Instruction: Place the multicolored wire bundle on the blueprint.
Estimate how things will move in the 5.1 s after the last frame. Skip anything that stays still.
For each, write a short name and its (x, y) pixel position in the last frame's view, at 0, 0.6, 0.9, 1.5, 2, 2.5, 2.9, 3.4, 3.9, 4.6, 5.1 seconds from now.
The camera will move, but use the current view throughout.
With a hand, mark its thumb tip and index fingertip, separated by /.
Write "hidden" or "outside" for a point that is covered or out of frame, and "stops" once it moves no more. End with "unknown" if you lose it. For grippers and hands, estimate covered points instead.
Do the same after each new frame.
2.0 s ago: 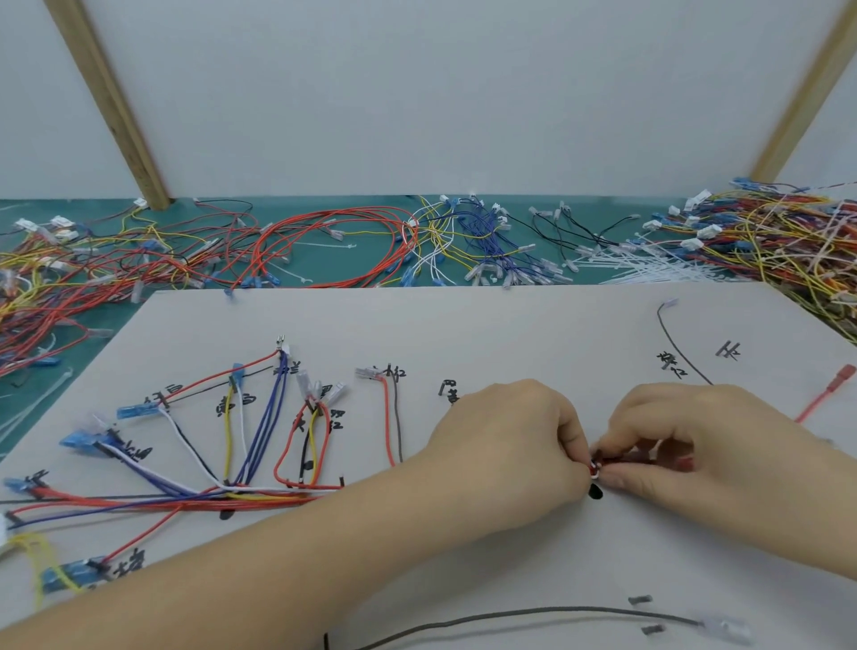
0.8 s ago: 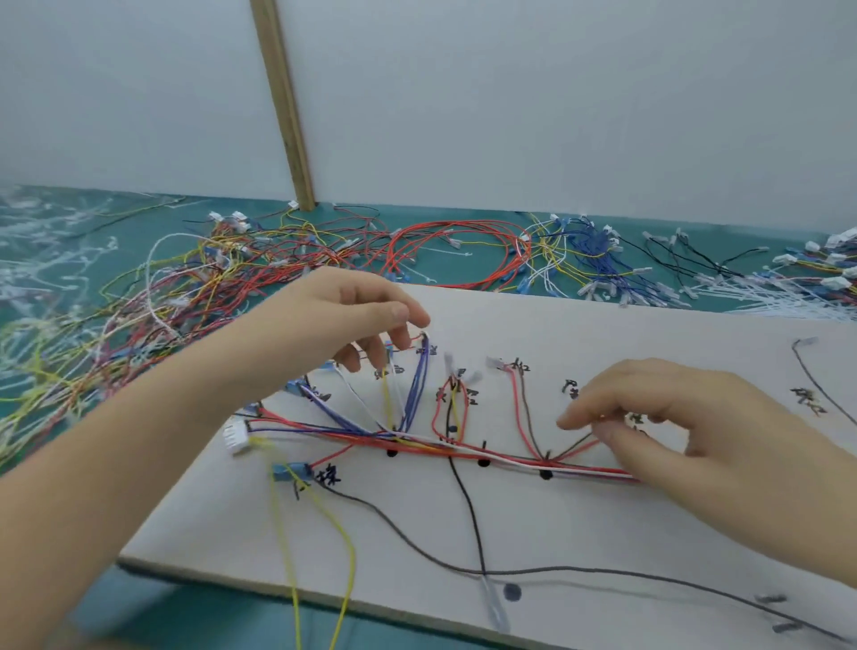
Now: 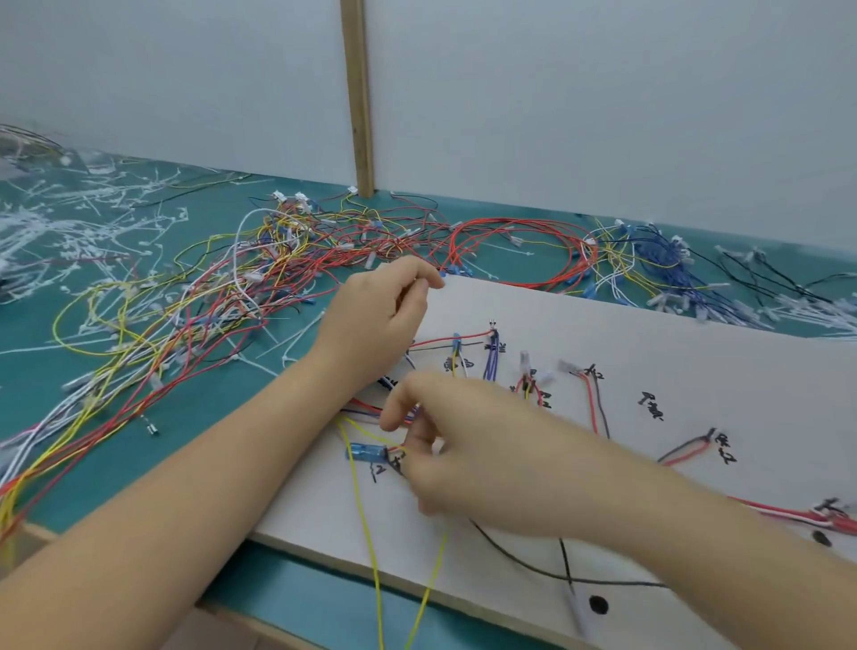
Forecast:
multicolored wire bundle: (536, 402) (563, 461) (603, 478) (562, 460) (428, 425) (429, 423) (605, 460) (660, 487) (652, 483) (608, 474) (530, 442)
left hand: (418, 274)/(439, 280) (431, 299)/(454, 303) (432, 300)/(453, 308) (430, 304)/(450, 308) (394, 271)/(429, 283) (433, 305)/(453, 311) (444, 317)/(460, 325) (637, 473)/(636, 470) (629, 463)/(633, 467) (613, 470)/(589, 475) (718, 526)/(652, 538)
right hand: (407, 446)/(385, 428) (754, 542)/(742, 532) outside outside (424, 483)/(444, 492) (416, 478)/(433, 522) outside/(797, 491) (779, 526)/(754, 524) (801, 426)/(759, 413) (609, 396)/(612, 378) (788, 622)/(743, 532)

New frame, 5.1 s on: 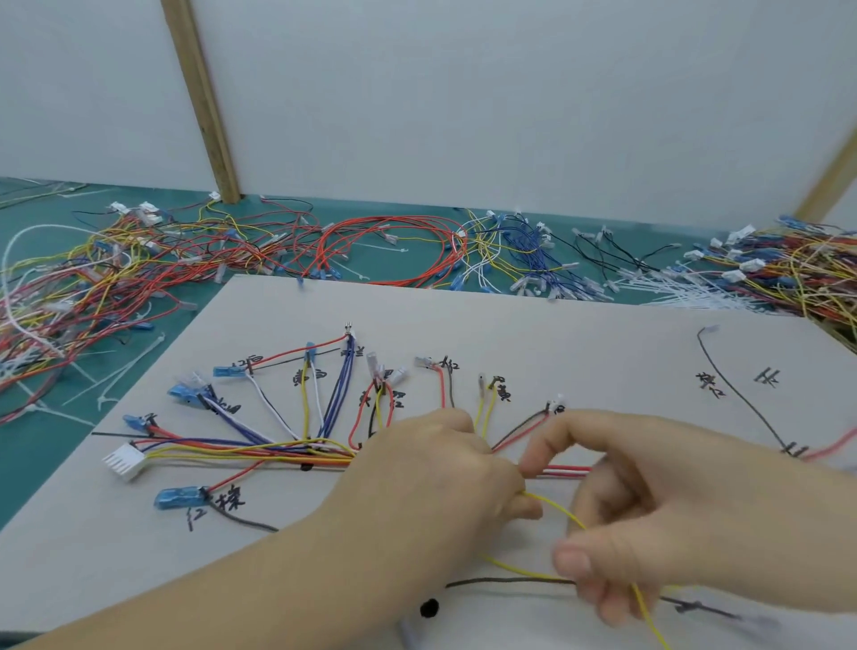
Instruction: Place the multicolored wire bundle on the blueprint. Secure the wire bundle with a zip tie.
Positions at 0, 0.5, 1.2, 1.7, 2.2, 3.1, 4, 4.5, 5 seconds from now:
multicolored wire bundle: (341, 456) (382, 462) (381, 461) (369, 459) (374, 459) (476, 467) (415, 464) stops
left hand: (531, 502)/(491, 522) (490, 533)/(515, 503) (534, 435)/(570, 433) (553, 437)/(570, 441) (554, 434)/(574, 441) (497, 447)/(507, 445) (349, 267)/(395, 283) (357, 271)/(395, 297) (362, 279)/(397, 304)
right hand: (553, 594)/(525, 511) (693, 457)/(706, 460) (780, 409)/(740, 417) (679, 435)/(713, 428) (731, 471)/(729, 452) (596, 485)/(585, 489) (668, 298)/(645, 299) (657, 275)/(646, 280) (654, 265)/(638, 269)

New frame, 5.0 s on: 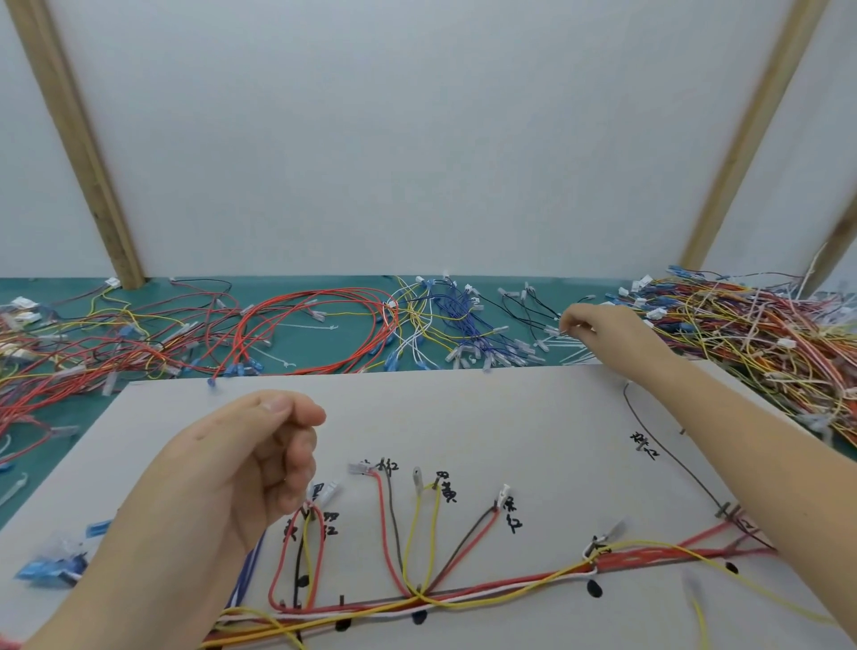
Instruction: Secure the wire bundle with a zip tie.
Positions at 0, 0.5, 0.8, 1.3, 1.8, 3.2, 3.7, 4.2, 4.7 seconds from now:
multicolored wire bundle: (355, 612) (355, 612) (355, 612) (355, 612) (355, 612) (296, 614) (295, 616) (249, 637) (329, 609)
white zip tie: hidden (570, 326) (566, 319) (575, 301) (522, 264) hidden hidden (388, 599) (236, 492)
left hand: (276, 394)/(315, 431) (279, 398)/(315, 438) (283, 399)/(320, 440) (290, 402)/(327, 441) (306, 408)/(338, 448) outside/(214, 634) outside outside outside
right hand: (576, 324)/(563, 329) (573, 316)/(563, 321) (578, 309)/(569, 311) (575, 282)/(575, 276) (525, 240)/(511, 208) unknown

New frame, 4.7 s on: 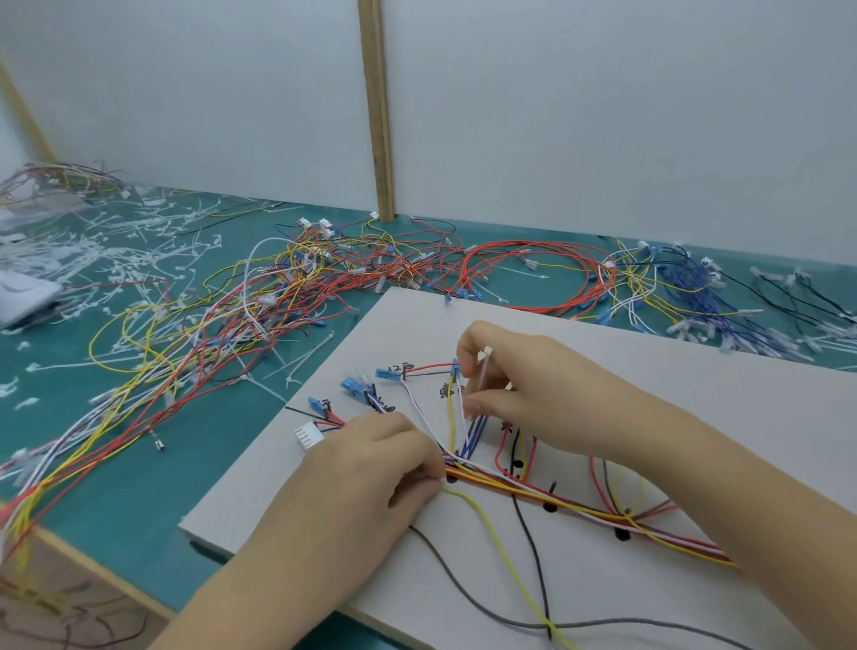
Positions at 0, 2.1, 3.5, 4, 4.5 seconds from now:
white zip tie: (481, 375) (466, 403) (467, 433) stops
left hand: (432, 485)/(438, 489) (425, 460)/(417, 483) (469, 448)/(465, 417) (457, 441)/(460, 455) (460, 435)/(462, 448)
right hand: (461, 404)/(471, 381) (444, 423)/(449, 410) (453, 424)/(459, 426) (453, 417)/(454, 417) (458, 424)/(451, 431)

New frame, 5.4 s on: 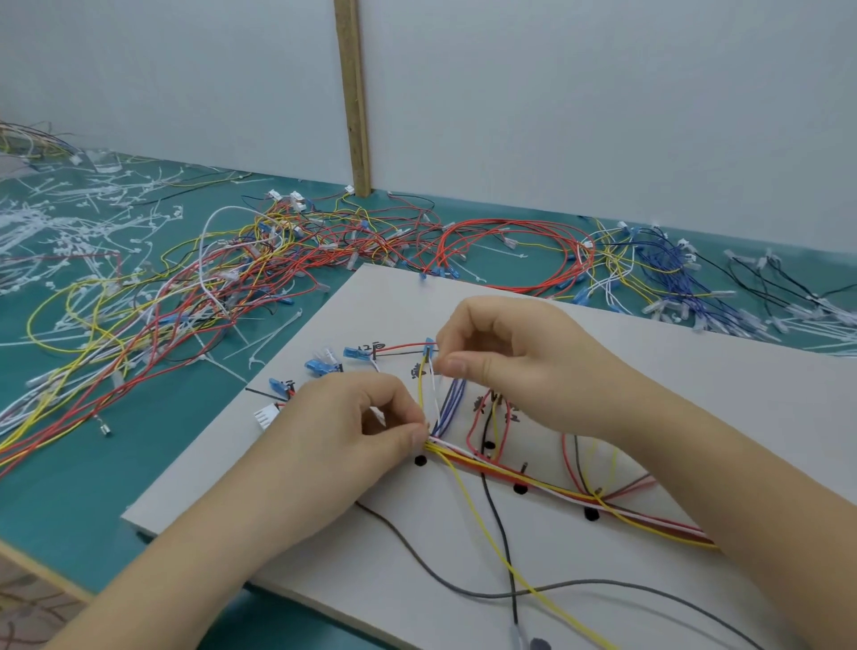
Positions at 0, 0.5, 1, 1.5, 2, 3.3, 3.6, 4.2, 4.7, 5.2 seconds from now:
white zip tie: (433, 402) (429, 420) (423, 430) stops
white zip tie: hidden hidden hidden hidden hidden (554, 347) (570, 380) (554, 393) (550, 394) (546, 368)
left hand: (429, 425)/(438, 423) (426, 417)/(415, 436) (455, 443)/(446, 421) (524, 282)/(556, 268) (518, 287)/(548, 296) (478, 393)/(476, 403) (481, 413)/(480, 412) (477, 385)/(462, 395) (484, 372)/(490, 385) (510, 380)/(496, 382)
right hand: (437, 366)/(441, 368) (431, 374)/(437, 381) (443, 337)/(440, 348) outside outside/(846, 342) (518, 384)/(530, 379) (510, 401)/(541, 408) (518, 418)/(522, 411) (516, 403)/(498, 404) (508, 379)/(507, 379)

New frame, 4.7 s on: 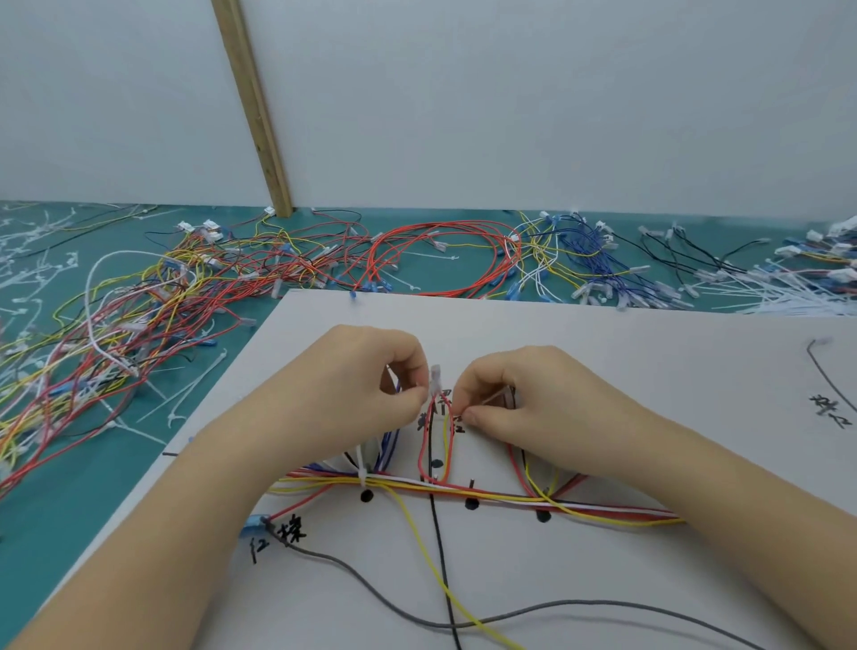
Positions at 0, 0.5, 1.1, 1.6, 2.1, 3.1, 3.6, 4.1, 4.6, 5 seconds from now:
white zip tie: (490, 398) (481, 374) (486, 359) (486, 352) (489, 359) (493, 382) (491, 397) (491, 395) (494, 443) hidden
left hand: (421, 388)/(428, 402) (448, 392)/(433, 399) (443, 390)/(431, 397) (437, 387)/(428, 401) (437, 390)/(447, 398) (413, 385)/(451, 395) (418, 397)/(445, 402) (414, 398)/(427, 410) (418, 409)/(428, 416) (426, 411)/(431, 413)
right hand: (459, 413)/(441, 418) (447, 391)/(443, 393) (444, 378)/(446, 373) (465, 373)/(454, 367) (478, 375)/(451, 373) (478, 387)/(439, 379) (445, 400)/(441, 382) (452, 391)/(424, 387) (439, 385)/(413, 368) (435, 389)/(402, 379)

